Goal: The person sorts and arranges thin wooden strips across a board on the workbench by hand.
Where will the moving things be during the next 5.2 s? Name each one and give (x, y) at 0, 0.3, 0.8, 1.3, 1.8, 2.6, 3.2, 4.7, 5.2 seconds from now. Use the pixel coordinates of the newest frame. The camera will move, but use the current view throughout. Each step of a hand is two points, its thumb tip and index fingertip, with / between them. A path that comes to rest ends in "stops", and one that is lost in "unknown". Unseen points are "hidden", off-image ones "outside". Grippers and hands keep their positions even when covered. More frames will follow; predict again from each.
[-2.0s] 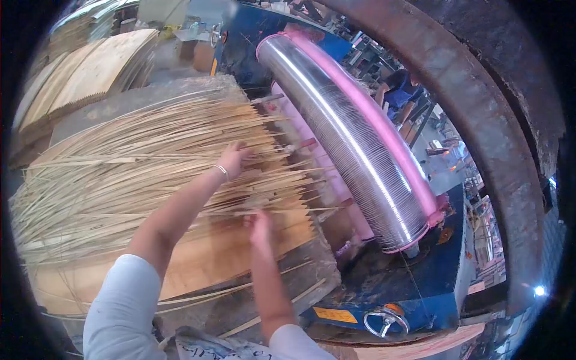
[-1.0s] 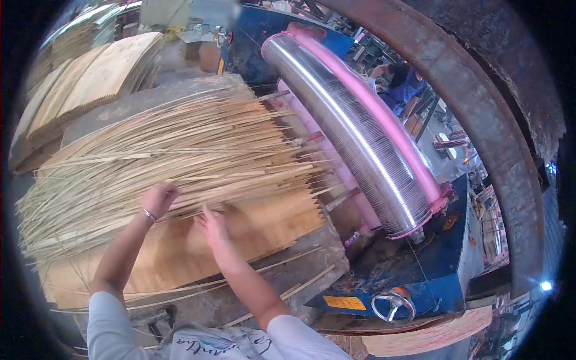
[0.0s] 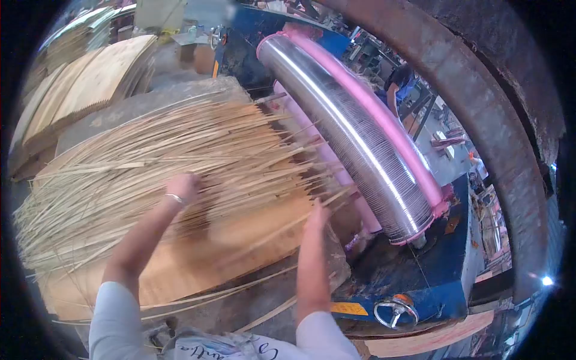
bunch of thin wooden strips: (198, 184) (208, 189) (184, 199) (192, 192) (190, 197) (204, 189) (178, 209) (198, 217) (203, 208)
left hand: (200, 186)/(198, 187) (208, 203)/(215, 188) (146, 235)/(140, 220) (160, 197)/(153, 196) (170, 205)/(174, 196) (209, 186)/(206, 178) (157, 239)/(149, 208) (170, 231)/(167, 221) (194, 190)/(192, 189)
right hand: (319, 197)/(320, 199) (270, 230)/(271, 228) (179, 216)/(178, 218) (219, 234)/(214, 238) (275, 227)/(273, 229) (286, 213)/(282, 212) (270, 248)/(264, 251) (235, 239)/(231, 239) (286, 240)/(279, 241)

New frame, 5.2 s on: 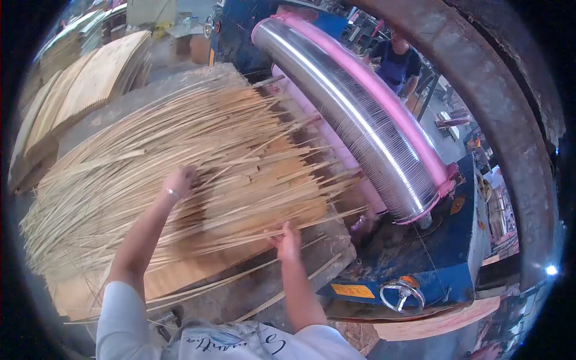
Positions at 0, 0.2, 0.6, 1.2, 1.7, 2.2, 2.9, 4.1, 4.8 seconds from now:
bunch of thin wooden strips: (203, 193) (203, 189) (195, 188) (209, 174) (213, 179) (190, 193) (205, 186) (182, 199) (195, 183)
left hand: (193, 177)/(192, 176) (198, 172)/(199, 168) (198, 172)/(199, 160) (229, 156)/(233, 144) (225, 179)/(222, 151) (143, 210)/(142, 203) (164, 184)/(161, 186) (154, 217)/(149, 211) (192, 170)/(192, 162)
right hand: (287, 222)/(281, 223) (320, 211)/(315, 213) (311, 224)/(312, 224) (238, 229)/(233, 231) (242, 207)/(239, 212) (235, 219)/(235, 218) (248, 211)/(245, 211) (203, 213)/(201, 216) (269, 180)/(267, 180)

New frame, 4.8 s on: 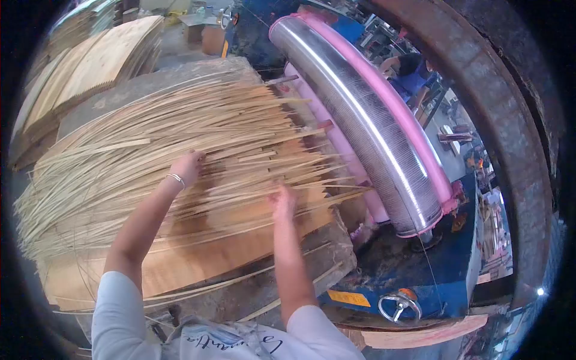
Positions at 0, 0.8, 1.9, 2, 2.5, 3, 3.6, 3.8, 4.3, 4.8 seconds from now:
bunch of thin wooden strips: (203, 180) (193, 203) (199, 191) (195, 194) (209, 189) (208, 191) (206, 188) (210, 186) (200, 186) (205, 184)
left hand: (201, 167)/(202, 159) (156, 232)/(153, 222) (164, 210)/(156, 198) (159, 217)/(152, 208) (195, 182)/(192, 185) (188, 221)/(183, 195) (211, 190)/(207, 183) (202, 200)/(195, 192) (184, 184)/(180, 186) (185, 188)/(181, 181)
right hand: (281, 184)/(278, 183) (210, 213)/(207, 216) (227, 228)/(227, 230) (212, 228)/(210, 230) (247, 208)/(242, 211) (295, 206)/(296, 207) (240, 226)/(239, 224) (209, 208)/(204, 209) (217, 221)/(215, 221) (292, 212)/(287, 208)

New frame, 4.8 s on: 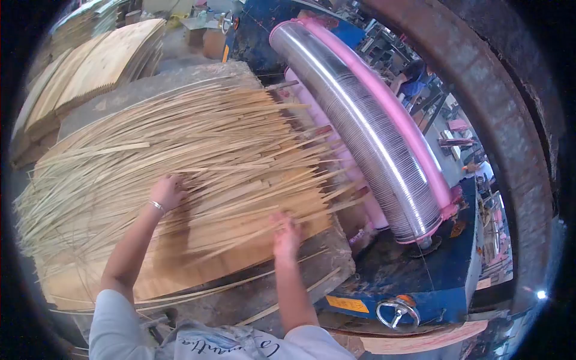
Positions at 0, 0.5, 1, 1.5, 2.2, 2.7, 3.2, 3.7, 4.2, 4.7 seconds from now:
left hand: (183, 192)/(180, 185) (177, 197)/(173, 197) (203, 197)/(197, 177) (166, 220)/(160, 211) (184, 192)/(182, 190) (178, 226)/(175, 215) (199, 192)/(197, 188) (175, 210)/(168, 200) (190, 198)/(188, 205) (197, 193)/(194, 185)
right hand: (290, 218)/(284, 213) (320, 217)/(318, 217) (310, 234)/(312, 232) (192, 218)/(187, 220) (280, 210)/(276, 212) (191, 215)/(186, 219) (255, 209)/(250, 217) (307, 213)/(301, 215) (201, 213)/(196, 214) (297, 207)/(294, 209)

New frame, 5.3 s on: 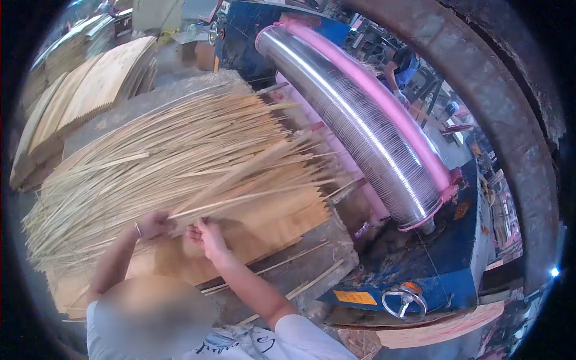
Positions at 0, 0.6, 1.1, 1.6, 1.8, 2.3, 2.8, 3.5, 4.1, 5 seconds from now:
bunch of thin wooden strips: (198, 200) (216, 188) (202, 196) (201, 187) (199, 196) (194, 193) (204, 190) (200, 198) (197, 196) (214, 198)
wide wooden strip: (229, 178) (271, 165) (235, 163) (247, 160) (241, 167) (229, 151) (254, 150) (241, 167) (241, 167) (250, 161)
left hand: (174, 230)/(171, 227) (233, 199)/(226, 191) (183, 202)/(182, 197) (200, 195)/(198, 185) (188, 218)/(181, 208) (187, 198)/(185, 193) (205, 194)/(208, 183) (221, 240)/(222, 215) (193, 234)/(179, 203) (212, 200)/(210, 197)
right hand: (197, 220)/(194, 223) (214, 210)/(210, 213) (310, 203)/(308, 203) (284, 225)/(282, 226) (227, 224)/(225, 227) (235, 212)/(230, 220) (274, 210)/(271, 215) (288, 196)/(284, 196) (283, 211)/(281, 214) (268, 206)/(266, 205)

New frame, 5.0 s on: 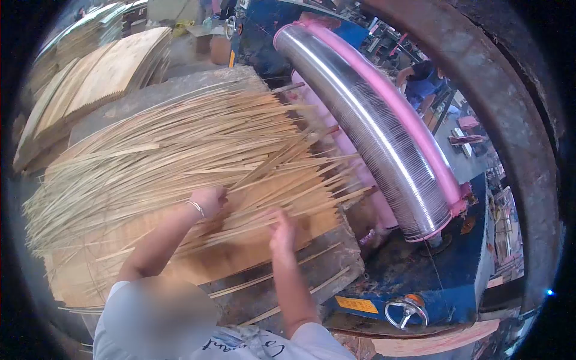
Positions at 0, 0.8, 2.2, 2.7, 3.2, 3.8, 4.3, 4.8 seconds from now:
bunch of thin wooden strips: (225, 198) (217, 195) (211, 224) (232, 216) (223, 201) (228, 220) (243, 213) (238, 214)
left hand: (223, 199)/(221, 196) (208, 208)/(210, 203) (181, 246)/(176, 225) (210, 224)/(208, 222) (216, 206)/(217, 198) (208, 242)/(203, 213) (219, 225)/(217, 222) (207, 233)/(208, 219)
right hand: (281, 210)/(279, 208) (218, 223)/(216, 223) (220, 227)/(217, 228) (273, 208)/(270, 209) (355, 198)/(355, 198) (261, 247)/(260, 242) (242, 255)/(240, 250) (256, 238)/(253, 235)

